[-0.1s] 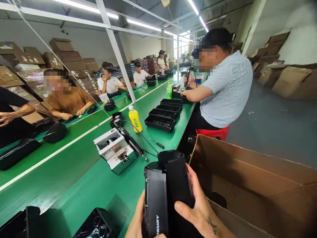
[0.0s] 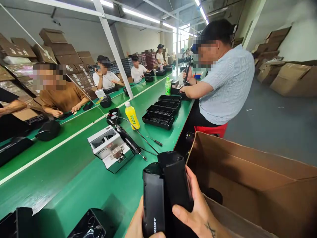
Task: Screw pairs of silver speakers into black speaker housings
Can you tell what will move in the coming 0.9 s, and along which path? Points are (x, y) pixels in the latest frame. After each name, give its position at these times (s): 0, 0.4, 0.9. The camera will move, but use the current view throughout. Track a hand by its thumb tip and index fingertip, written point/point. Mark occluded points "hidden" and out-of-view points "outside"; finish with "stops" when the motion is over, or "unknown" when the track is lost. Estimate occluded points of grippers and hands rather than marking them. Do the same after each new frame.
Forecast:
pair of black speaker housings: (166, 195) (173, 196) (184, 204)
right hand: (177, 207)/(182, 165) (189, 215)/(193, 178) (211, 215)/(199, 178)

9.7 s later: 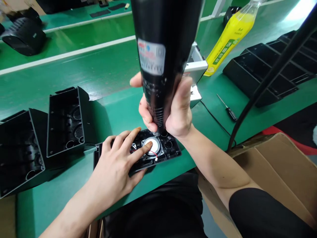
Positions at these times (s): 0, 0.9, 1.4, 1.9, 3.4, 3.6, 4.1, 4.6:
black electric screwdriver: (162, 56) (238, 1) hidden hidden hidden hidden hidden hidden
left hand: (143, 162)/(151, 144) (137, 168)/(147, 148) (146, 168)/(154, 148) (143, 170)/(154, 148) (142, 168)/(155, 146) (142, 168)/(154, 145) (136, 179)/(136, 148) (129, 162)/(132, 144)

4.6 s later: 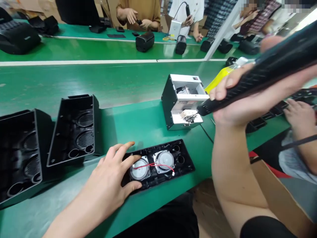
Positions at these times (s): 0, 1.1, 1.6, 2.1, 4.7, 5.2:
black electric screwdriver: hidden hidden (175, 117) (166, 117) (190, 116) (149, 112)
left hand: (136, 177)/(141, 158) (144, 176)/(146, 159) (146, 176)/(146, 158) (147, 176)/(146, 157) (150, 190)/(154, 170) (150, 191)/(154, 170)

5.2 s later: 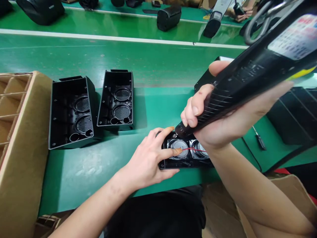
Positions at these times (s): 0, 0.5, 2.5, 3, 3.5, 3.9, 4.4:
black speaker housing: (189, 151) (189, 151) (189, 151) (189, 151) (189, 151) (180, 139) (181, 138)
black electric screwdriver: (248, 73) (233, 80) (235, 87) hidden hidden outside hidden
left hand: (176, 169)/(182, 152) (177, 170)/(183, 152) (177, 169)/(182, 151) (174, 169)/(181, 152) (191, 170)/(206, 146) (185, 154)/(198, 141) (207, 146)/(201, 147)

